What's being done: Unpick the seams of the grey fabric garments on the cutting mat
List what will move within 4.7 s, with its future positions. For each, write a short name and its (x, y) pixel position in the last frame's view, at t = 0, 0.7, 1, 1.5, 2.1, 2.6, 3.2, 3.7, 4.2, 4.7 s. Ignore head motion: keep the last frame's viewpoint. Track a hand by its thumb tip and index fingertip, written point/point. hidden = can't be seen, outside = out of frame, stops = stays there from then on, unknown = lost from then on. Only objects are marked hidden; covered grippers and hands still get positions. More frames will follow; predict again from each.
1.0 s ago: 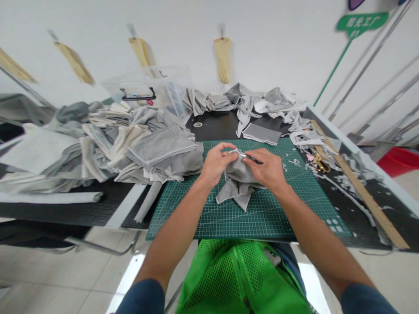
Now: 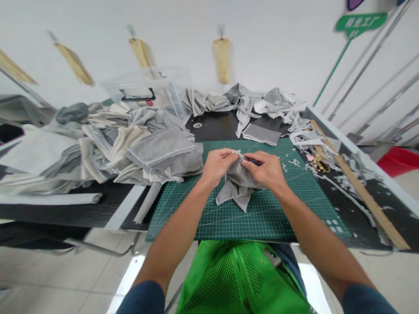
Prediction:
black thread snips: (252, 160) (253, 159) (254, 159) (261, 153) (260, 156) (250, 159) stops
left hand: (240, 156)/(240, 156) (243, 159)/(246, 160) (244, 159)/(247, 161) (242, 159)/(243, 158) (238, 156)/(239, 160) (238, 157)/(239, 161) (241, 158)/(243, 164) (242, 159)/(242, 164) (245, 160)/(244, 167) (246, 161)/(244, 160)
right hand: (243, 162)/(242, 158) (244, 161)/(243, 157) (245, 160)/(242, 157) (252, 152)/(251, 150) (250, 157)/(249, 153) (245, 161)/(243, 157) stops

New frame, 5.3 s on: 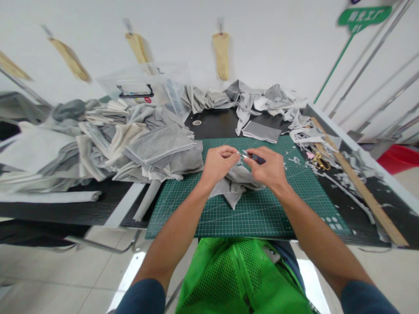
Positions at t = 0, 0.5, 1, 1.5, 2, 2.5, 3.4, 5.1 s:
light grey cloth: (236, 181) (234, 182) (235, 183) (235, 181) (236, 181) (236, 180) (254, 171) (241, 177)
black thread snips: (254, 157) (252, 159) (252, 159) (264, 151) (262, 153) (267, 152) (277, 142) hidden
left hand: (240, 157)/(239, 156) (240, 159)/(241, 158) (242, 159)/(241, 159) (240, 154)/(239, 156) (243, 155)/(241, 157) (241, 153)/(239, 156) (240, 167)/(235, 168) (221, 150)/(212, 138)
right hand: (245, 159)/(244, 154) (244, 160)/(241, 156) (245, 159)/(241, 157) (252, 150)/(253, 146) (249, 151)/(250, 154) (257, 147)/(254, 148) (266, 140)/(262, 144) unknown

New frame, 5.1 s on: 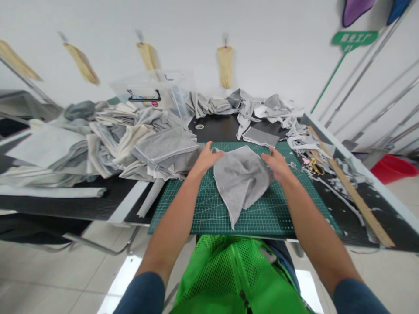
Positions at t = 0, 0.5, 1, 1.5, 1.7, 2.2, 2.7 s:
light grey cloth: (241, 179) (241, 180) (236, 171) (239, 158) (245, 154) (245, 170) (242, 178)
black thread snips: hidden hidden (280, 147) (282, 148) (297, 144) (275, 151) (255, 159)
left hand: (223, 153)/(214, 142) (221, 182)/(222, 180) (213, 152)/(215, 152) (209, 139)/(210, 143) (209, 136)/(208, 142) (225, 148)/(222, 154) (241, 158)/(239, 155)

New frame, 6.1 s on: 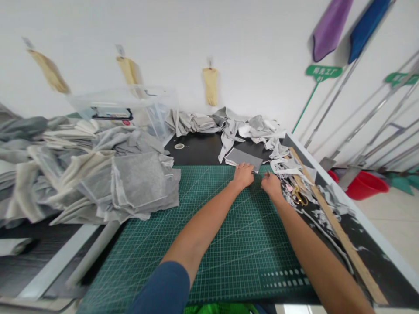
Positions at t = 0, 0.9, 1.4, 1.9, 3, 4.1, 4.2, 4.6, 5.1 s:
black thread snips: (261, 174) (247, 185) (246, 192) (241, 198) (246, 201) (249, 195) (250, 198) (250, 193) (268, 185)
dark grey cloth with white backing: (244, 159) (232, 189) (229, 192) (226, 219) (227, 233) (228, 227) (230, 224) (229, 218) (234, 211)
left hand: (251, 174)/(253, 169) (224, 200)/(231, 199) (219, 198)/(222, 199) (227, 195)/(223, 190) (230, 197)/(227, 196) (227, 195)/(224, 197) (221, 189)/(219, 192) (215, 180)/(212, 183) (213, 187)/(213, 188)
right hand: (264, 180)/(262, 175) (248, 191)/(240, 184) (248, 196)/(239, 192) (232, 199)/(230, 194) (231, 202)/(231, 198) (236, 196)/(232, 193) (235, 205)/(234, 196) (245, 200)/(239, 194) (264, 178)/(264, 177)

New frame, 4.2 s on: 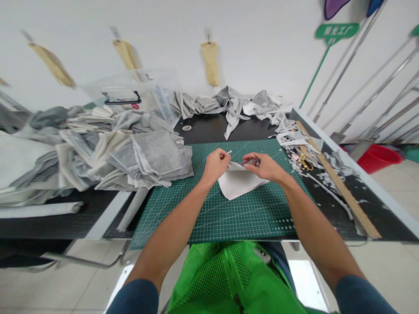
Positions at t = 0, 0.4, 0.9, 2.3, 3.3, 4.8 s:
black thread snips: (257, 161) (256, 159) (273, 152) (257, 157) (262, 159) (256, 153)
dark grey cloth with white backing: (240, 180) (239, 176) (243, 174) (233, 203) (230, 202) (229, 198)
left hand: (229, 157)/(228, 160) (223, 149)/(221, 152) (222, 157)/(222, 158) (240, 162)/(236, 159) (241, 162)/(242, 161) (237, 155)/(236, 158)
right hand: (244, 168)/(242, 161) (252, 165)/(246, 161) (269, 144)/(269, 145) (242, 160)/(244, 160) (248, 157)/(246, 164) (247, 158)/(252, 149)

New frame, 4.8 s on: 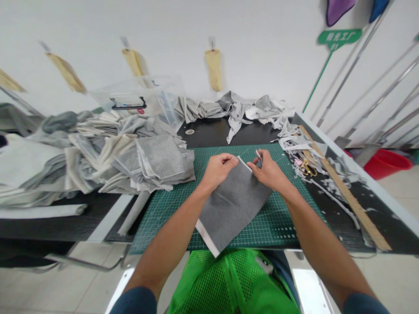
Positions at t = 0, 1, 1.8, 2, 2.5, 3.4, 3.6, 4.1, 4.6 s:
black thread snips: (259, 158) (252, 162) (257, 157) (257, 162) (255, 167) (251, 168) stops
left hand: (239, 160)/(238, 163) (242, 163)/(242, 164) (241, 165)/(239, 159) (240, 170)/(238, 155) (242, 168)/(240, 166) (237, 163)/(237, 163) stops
right hand: (249, 163)/(254, 154) (246, 165)/(243, 159) (250, 158)/(249, 157) (246, 164)/(248, 160) (243, 166)/(244, 168) (242, 173)/(241, 164) (242, 172)/(242, 165) (241, 174)/(241, 169) (241, 173)/(242, 170)

